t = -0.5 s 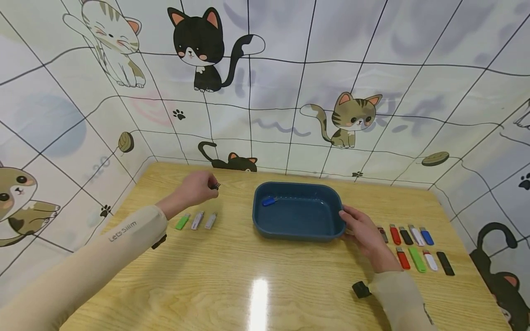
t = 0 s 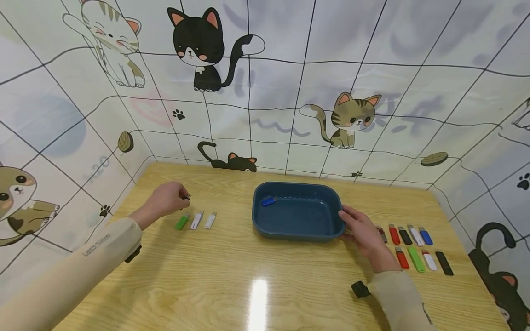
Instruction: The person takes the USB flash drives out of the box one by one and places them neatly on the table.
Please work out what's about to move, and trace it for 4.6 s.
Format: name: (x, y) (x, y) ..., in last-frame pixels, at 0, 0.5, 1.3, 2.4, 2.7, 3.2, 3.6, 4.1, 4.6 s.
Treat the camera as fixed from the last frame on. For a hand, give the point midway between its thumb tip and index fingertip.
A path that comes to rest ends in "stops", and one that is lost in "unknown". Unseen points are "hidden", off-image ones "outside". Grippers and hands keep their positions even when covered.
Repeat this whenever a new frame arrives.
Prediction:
black USB flash drive: (185, 198) (172, 212) (171, 216) hidden hidden (170, 217) stops
left hand: (190, 203) (176, 214) (174, 220) (223, 188) (251, 185) (283, 186) (287, 194) (282, 197) (281, 202)

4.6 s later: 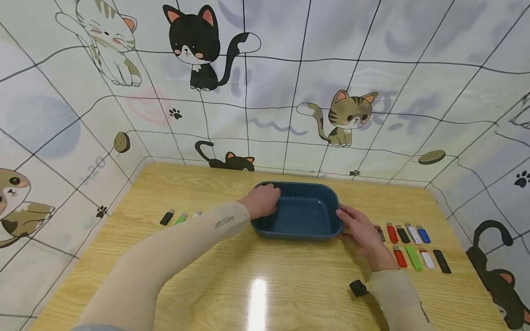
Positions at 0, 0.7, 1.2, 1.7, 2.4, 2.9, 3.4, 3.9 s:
blue USB flash drive: hidden hidden hidden hidden (269, 188) (243, 183) (225, 207) hidden
left hand: (279, 201) (279, 203) (278, 202) (279, 201) (273, 190) (246, 186) (230, 210) unknown

